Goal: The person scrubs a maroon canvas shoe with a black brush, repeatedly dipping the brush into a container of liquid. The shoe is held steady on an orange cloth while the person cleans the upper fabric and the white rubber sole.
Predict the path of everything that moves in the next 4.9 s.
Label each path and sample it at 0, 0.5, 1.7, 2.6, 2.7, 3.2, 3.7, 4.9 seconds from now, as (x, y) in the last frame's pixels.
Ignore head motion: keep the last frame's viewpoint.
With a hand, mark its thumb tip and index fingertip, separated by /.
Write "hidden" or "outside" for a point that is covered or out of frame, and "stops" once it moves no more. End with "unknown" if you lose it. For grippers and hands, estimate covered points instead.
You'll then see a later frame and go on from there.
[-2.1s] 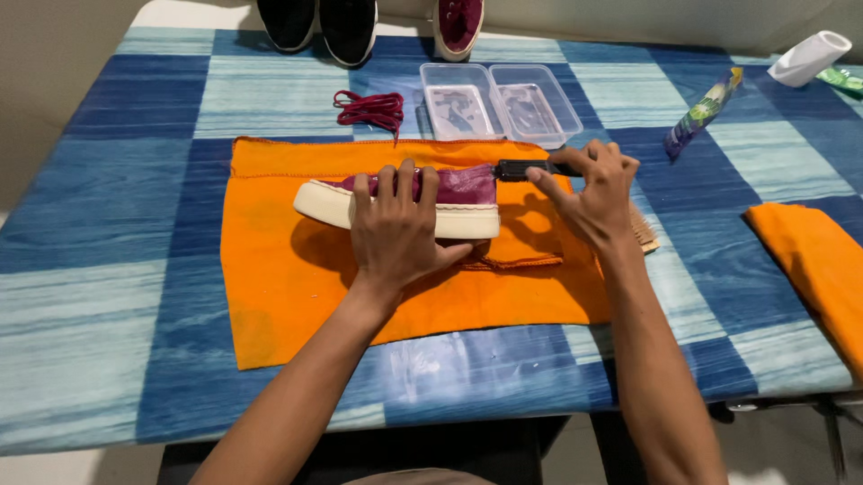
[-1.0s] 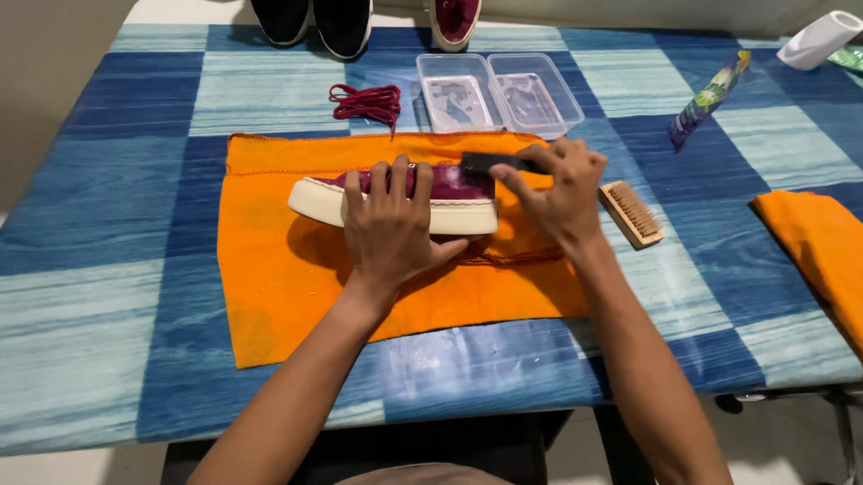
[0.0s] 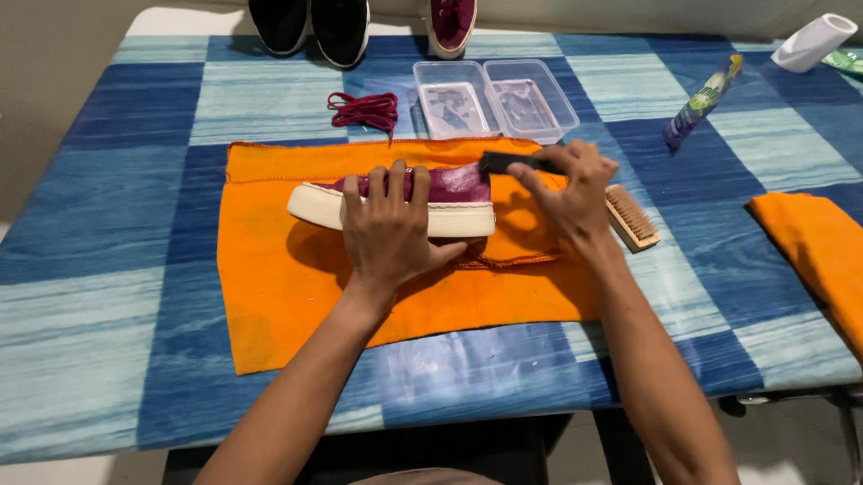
black scrubbing brush: (534, 164) (510, 175) (511, 176) (520, 174) (536, 173) (526, 175) (515, 180) (518, 181)
right hand: (511, 171)/(534, 163) (484, 184)/(508, 173) (486, 189)/(511, 171) (500, 190)/(521, 171) (514, 186)/(536, 168) (503, 192)/(526, 171) (490, 197)/(514, 177) (498, 200)/(520, 179)

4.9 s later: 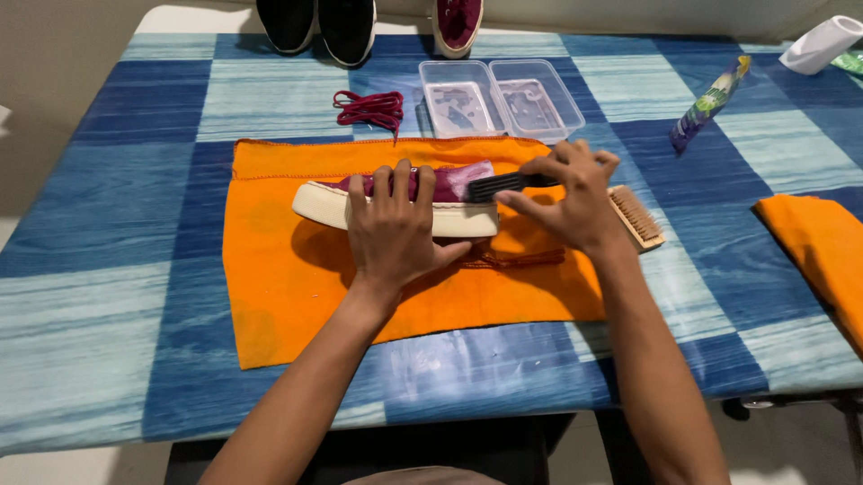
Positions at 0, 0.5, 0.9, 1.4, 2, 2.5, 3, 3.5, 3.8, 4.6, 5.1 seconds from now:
maroon canvas shoe with white sole: (401, 201) (402, 200) (401, 199) (401, 202) (403, 203) (400, 206) (399, 205) (399, 201) (402, 203) (437, 189) (439, 189)
black scrubbing brush: (523, 181) (536, 176) (538, 172) (518, 186) (507, 179) (513, 165) (512, 167) (515, 174) (513, 181) (538, 159) (542, 169)
left hand: (477, 239)/(424, 174) (479, 237)/(423, 173) (477, 236)/(424, 171) (477, 238)/(424, 172) (478, 239)/(425, 175) (476, 237)/(425, 174) (481, 235)/(425, 173) (483, 239)/(422, 168) (459, 245)/(392, 172) (455, 231)/(397, 158) (464, 227)/(415, 158)
right hand: (503, 200)/(525, 179) (516, 189)/(540, 173) (517, 182)/(543, 170) (497, 202)/(520, 183) (483, 194)/(505, 178) (488, 174)/(515, 167) (489, 180)/(514, 162) (492, 186)/(512, 170) (492, 194)/(513, 176) (513, 168)/(539, 155) (523, 178)/(543, 166)

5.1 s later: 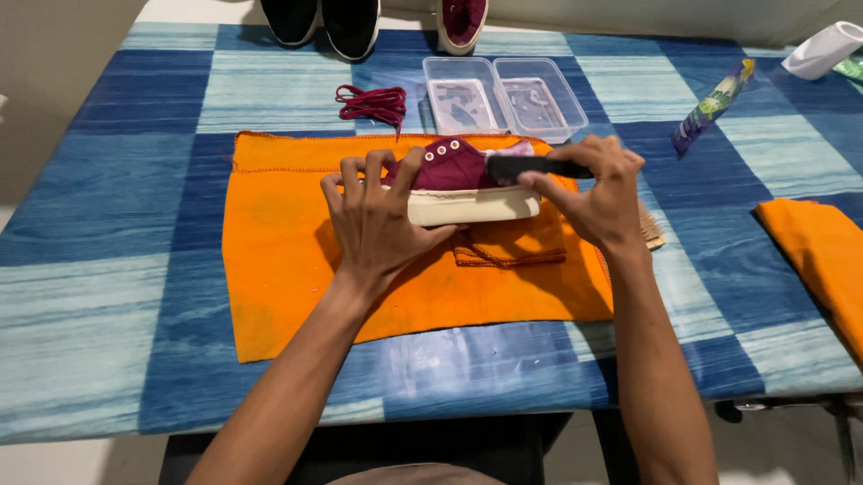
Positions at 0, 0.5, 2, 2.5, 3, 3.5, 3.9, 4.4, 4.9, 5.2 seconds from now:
black scrubbing brush: (546, 167) (542, 178) (536, 179) (562, 174) (577, 170) (560, 174) (566, 166) (530, 172) (534, 169) (520, 178)
right hand: (527, 176)/(547, 164) (522, 191)/(546, 176) (515, 196)/(539, 177) (542, 188)/(567, 173) (554, 188)/(578, 170) (534, 193)/(559, 175) (542, 185)/(567, 160) (502, 186)/(538, 164) (511, 183)/(545, 169) (493, 190)/(528, 178)

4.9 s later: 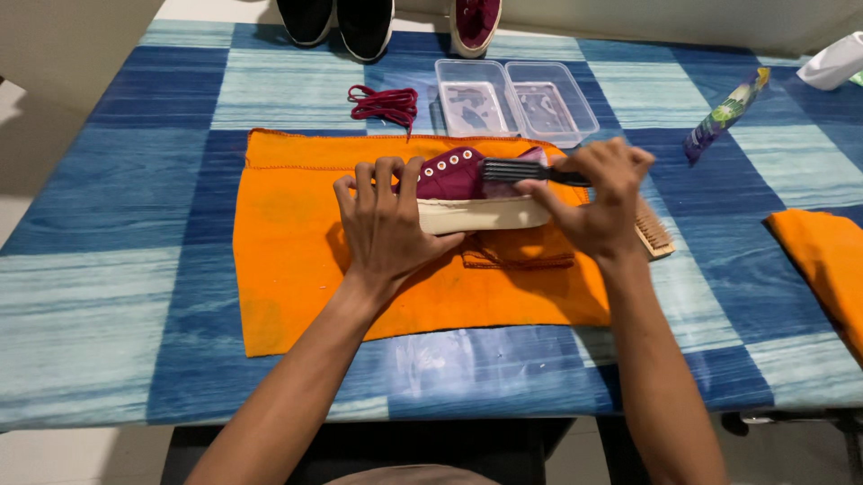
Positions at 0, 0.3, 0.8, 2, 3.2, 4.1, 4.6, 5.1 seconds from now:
maroon canvas shoe with white sole: (452, 191) (451, 191) (451, 190) (451, 192) (456, 226) stops
black scrubbing brush: (545, 172) (531, 181) (553, 169) (550, 174) (537, 202) (510, 217) (541, 204) (509, 219)
left hand: (472, 229)/(418, 160) (474, 226)/(419, 162) (476, 230)/(420, 161) (474, 227)/(419, 163) (459, 216)/(458, 217) (463, 211)/(460, 212) stops
right hand: (521, 186)/(556, 173) (503, 193)/(538, 181) (530, 180)/(563, 169) (526, 185)/(560, 174) (519, 218)/(541, 193) (482, 237)/(518, 210) (513, 216)/(555, 192) (480, 235)/(514, 210)

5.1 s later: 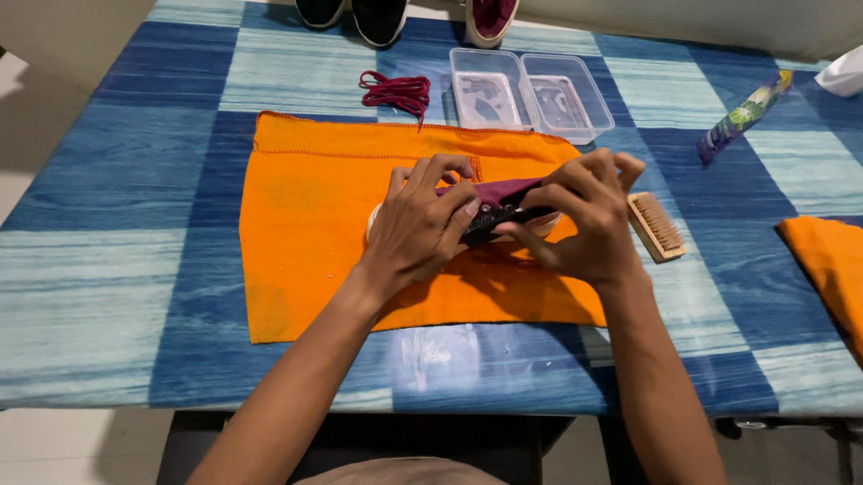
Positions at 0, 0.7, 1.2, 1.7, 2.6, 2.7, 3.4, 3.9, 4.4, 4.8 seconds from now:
black scrubbing brush: (523, 214) (531, 210) (558, 196) (524, 213) (517, 214) (508, 216) (507, 218) (528, 207) (541, 200) (537, 201)
left hand: (474, 203)/(472, 204) (475, 201)/(464, 208) (475, 203)/(463, 210) (470, 202)/(460, 209) (452, 219)/(472, 207) (448, 219)/(472, 203) (448, 221)/(480, 202) (447, 238)/(477, 205) (458, 243)/(476, 202) (455, 242)/(468, 202)
right hand: (493, 229)/(529, 206) (516, 217)/(542, 200) (544, 196)/(570, 187) (505, 218)/(532, 205) (498, 221)/(529, 212) (485, 227)/(511, 218) (479, 229)/(506, 220) (515, 208)/(542, 200) (522, 200)/(555, 194) (508, 207)/(553, 189)

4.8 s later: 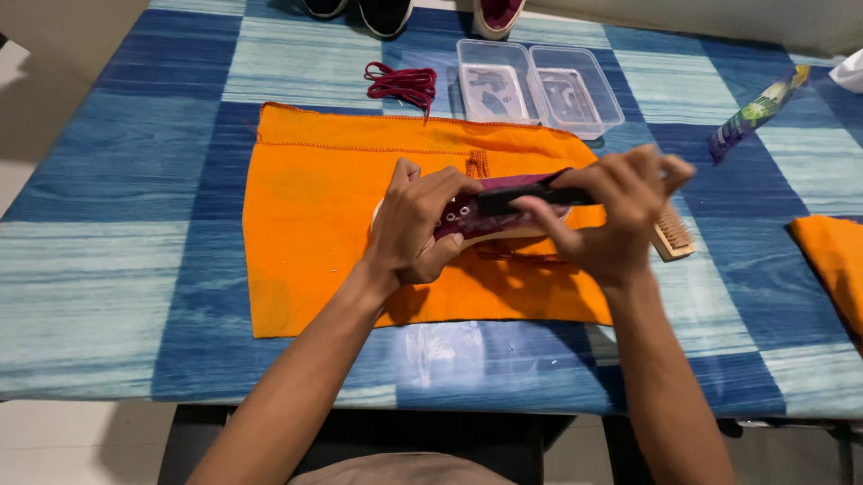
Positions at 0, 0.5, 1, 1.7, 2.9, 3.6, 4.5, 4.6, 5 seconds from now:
black scrubbing brush: (546, 197) (514, 211) (503, 212) (562, 195) (601, 193) (555, 204) (567, 200) (578, 197) (513, 220)
left hand: (463, 237)/(477, 196) (465, 235)/(479, 202) (460, 229)/(477, 203) (453, 232)/(473, 206) (481, 196)/(472, 208) (482, 200)/(476, 208) (479, 195)/(477, 199) stops
right hand: (517, 203)/(563, 184) (479, 220)/(520, 203) (464, 216)/(505, 212) (528, 198)/(576, 185) (579, 202)/(616, 185) (523, 221)/(557, 194) (544, 198)/(579, 190) (553, 197)/(588, 190) (474, 224)/(509, 213)

